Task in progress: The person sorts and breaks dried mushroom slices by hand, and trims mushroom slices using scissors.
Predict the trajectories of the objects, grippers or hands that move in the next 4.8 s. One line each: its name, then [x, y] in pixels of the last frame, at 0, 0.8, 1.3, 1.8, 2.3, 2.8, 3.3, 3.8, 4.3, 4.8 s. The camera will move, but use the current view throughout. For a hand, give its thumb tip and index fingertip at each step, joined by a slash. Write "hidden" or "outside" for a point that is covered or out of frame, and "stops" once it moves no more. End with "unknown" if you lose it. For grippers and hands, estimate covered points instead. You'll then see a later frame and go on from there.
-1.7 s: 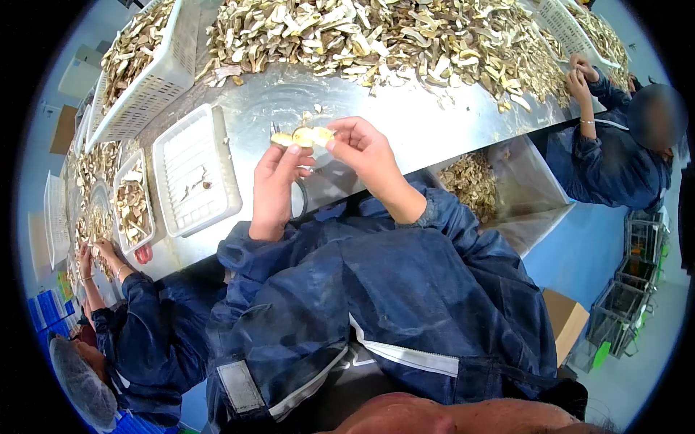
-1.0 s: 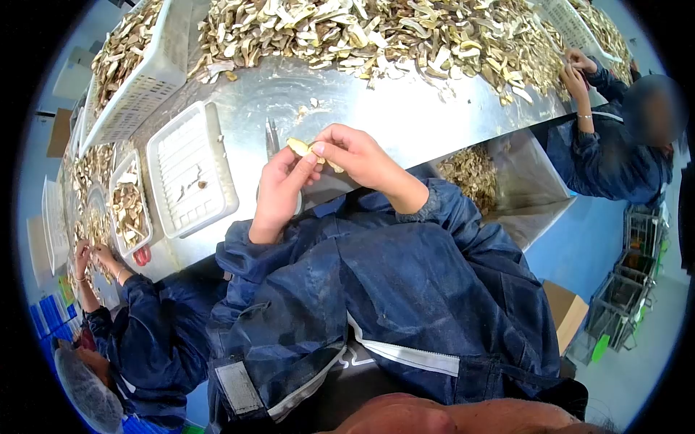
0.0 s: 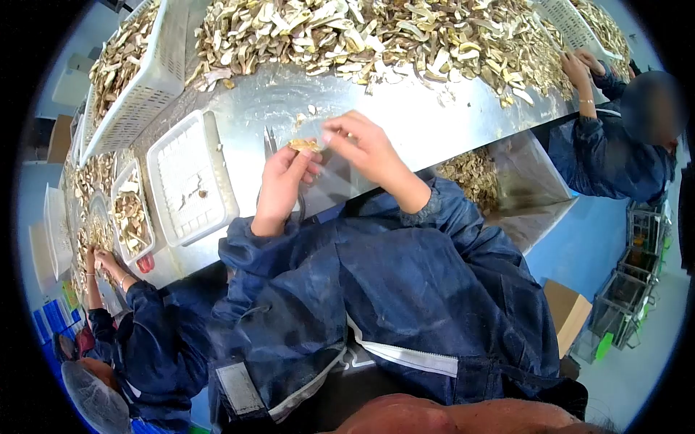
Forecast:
long yellow mushroom slice: [304, 144] [303, 156] [313, 181] [295, 174] [215, 192] [188, 185] [166, 180] stops
bunch of dried mushroom slices: hidden hidden hidden hidden hidden hidden [430, 62] [386, 79] [337, 94] [330, 103]
left hand: [308, 150]/[317, 151] [299, 169]/[307, 177] [309, 185]/[314, 189] [285, 178]/[294, 160] [192, 184]/[196, 172] [159, 198]/[134, 193] [281, 173]/[267, 150] [293, 180]/[283, 155] [306, 183]/[294, 160] [302, 186]/[294, 162]
right hand: [330, 137]/[329, 125] [299, 162]/[300, 163] [349, 149]/[351, 141] [309, 147]/[302, 121] [378, 127]/[379, 120] [488, 104]/[495, 93] [420, 72]/[439, 58] [425, 78]/[441, 62] [355, 89]/[362, 68] [299, 133]/[298, 125]

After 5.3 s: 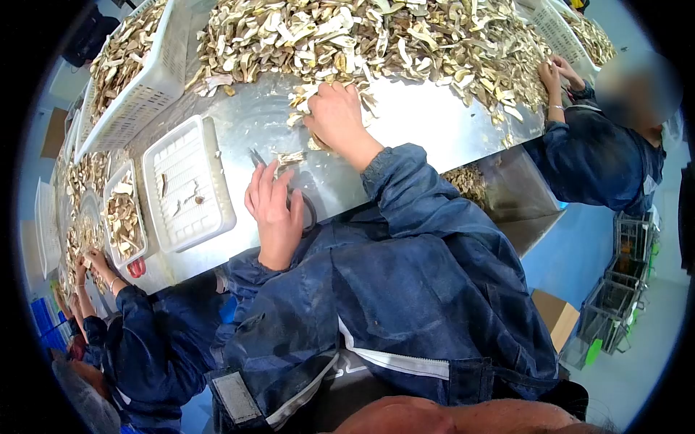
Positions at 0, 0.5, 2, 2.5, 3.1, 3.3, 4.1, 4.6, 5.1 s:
brown-edged mushroom slice: [289, 157] [289, 157] [285, 174] [268, 184] [286, 199] hidden hidden hidden hidden
orange-tan mushroom slice: hidden hidden hidden hidden [313, 137] [308, 143] [321, 166] [327, 166] [311, 166]
left hand: [295, 194]/[290, 173] [284, 184]/[279, 167] [278, 176]/[284, 168] [263, 176]/[273, 171] [286, 176]/[293, 175] [289, 169]/[297, 162] [318, 172]/[323, 170] [320, 167]/[327, 165] [307, 167]/[311, 169]
right hand: [310, 114]/[316, 111] [302, 119]/[301, 108] [290, 181]/[295, 170] [340, 136]/[347, 129] [322, 140]/[325, 142] [319, 147]/[316, 152] [328, 173]/[327, 177] [336, 166]/[331, 171] [393, 127]/[394, 115]

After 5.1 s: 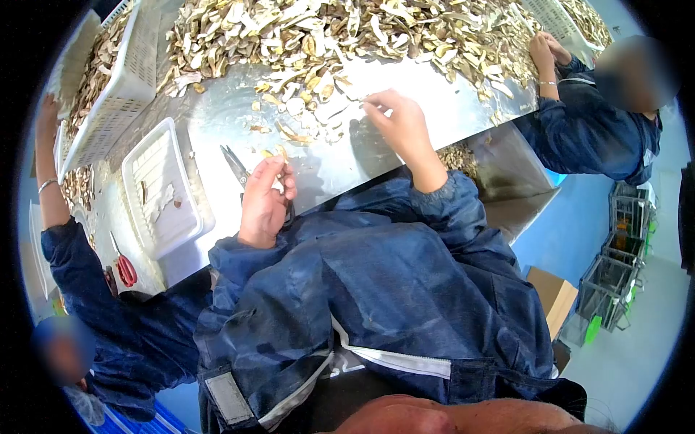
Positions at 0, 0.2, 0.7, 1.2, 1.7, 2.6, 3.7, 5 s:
orange-tan mushroom slice: [282, 158] [281, 157] [280, 182] [281, 182] [287, 188] [282, 192] [293, 186] [294, 180]
white mushroom slice: [333, 109] [332, 108] [319, 114] [286, 149] [286, 161] [281, 178] [294, 170] hidden
cream mushroom slice: hidden hidden hidden hidden hidden hidden [335, 69] [290, 154]
left hand: [278, 160]/[282, 161] [279, 165]/[283, 160] [269, 158]/[281, 164] [274, 151]/[285, 153] [285, 156]/[291, 156] [272, 160]/[285, 156] [273, 155]/[292, 147] [294, 149]/[301, 145]
right hand: [368, 110]/[368, 96] [350, 109]/[344, 96] [332, 114]/[333, 123] [304, 148]/[307, 144] [298, 168]/[302, 174] [347, 102]/[354, 103] [335, 77]/[330, 65] [314, 152]/[313, 154]

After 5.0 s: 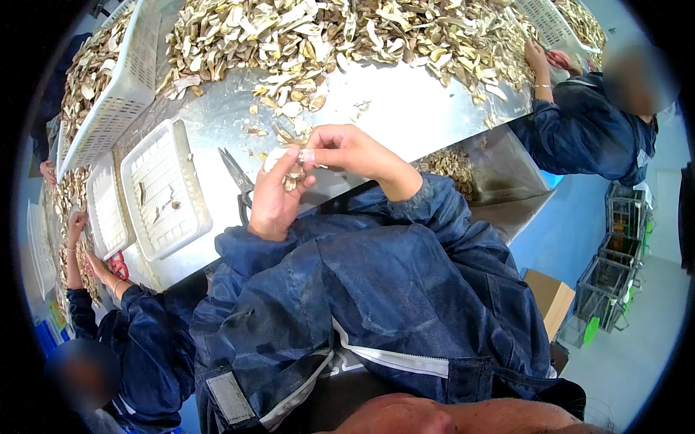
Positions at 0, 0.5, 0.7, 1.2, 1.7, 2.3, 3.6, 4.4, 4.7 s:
cream mushroom slice: [287, 156] [134, 200] hidden hidden hidden hidden hidden hidden hidden
thin white mushroom slice: hidden hidden [304, 131] [296, 150] [289, 154] [273, 165] [295, 166] [299, 170] [298, 177]
left hand: [291, 152]/[297, 148] [146, 184]/[137, 182] [154, 182]/[135, 180] [271, 158]/[278, 147] [279, 149]/[283, 145] [271, 154]/[273, 148] [276, 147]/[300, 144] [281, 147]/[303, 146] [288, 155]/[303, 158]
right hand: [310, 154]/[310, 157] [325, 126]/[327, 121] [303, 147]/[309, 141] [299, 149]/[296, 157] [296, 152]/[298, 164] [319, 146]/[319, 139] [317, 144]/[316, 134] [311, 122]/[310, 118] [329, 100]/[322, 98]

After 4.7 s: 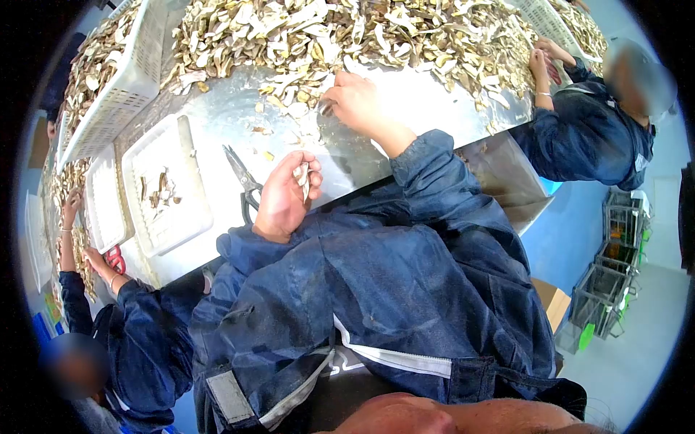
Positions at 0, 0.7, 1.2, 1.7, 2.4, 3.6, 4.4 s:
white and brown mushroom slice: [325, 105] [314, 151] [311, 167] [293, 159] [279, 177] [279, 176] [280, 168]
small pale mushroom piece: hidden hidden hidden hidden [296, 116] [288, 150] hidden
left hand: [294, 154]/[309, 158] [305, 157]/[306, 162] [311, 167]/[312, 176] [291, 160]/[303, 159] [276, 155]/[280, 151] [276, 150]/[287, 153] [276, 148]/[288, 141]
right hand: [336, 101]/[328, 99] [316, 145]/[315, 149] [314, 164]/[314, 168] [331, 125]/[331, 113] [295, 123]/[296, 112] [316, 127]/[317, 124] [301, 124]/[305, 120]

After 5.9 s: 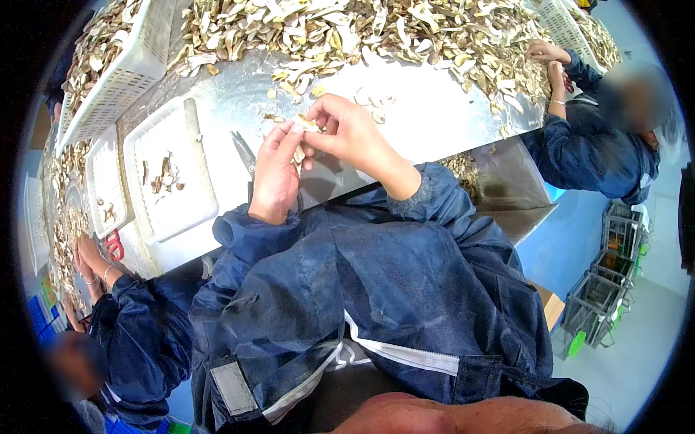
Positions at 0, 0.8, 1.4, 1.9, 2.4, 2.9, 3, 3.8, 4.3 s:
yellow-capped mushroom slice: [306, 125] [310, 129] [304, 142] [294, 160] [294, 158] [294, 168] [293, 169] [292, 170] hidden
pale yellow mushroom slice: hidden hidden hidden [328, 74] [323, 93] [305, 128] [304, 131] [302, 135] [280, 97]
left hand: [297, 127]/[304, 124] [303, 134]/[310, 134] [295, 138]/[307, 134] [287, 137]/[297, 138] [286, 135]/[295, 135] [298, 137]/[303, 123] [298, 138]/[302, 126] [295, 141]/[301, 131] [276, 103]/[282, 94]
right hand: [308, 137]/[313, 117] [318, 117]/[318, 111] [330, 98]/[333, 92] [335, 78]/[340, 75] [329, 92]/[326, 98] [312, 123]/[309, 124] [310, 127]/[309, 130] [304, 131]/[309, 137] [309, 83]/[317, 80]

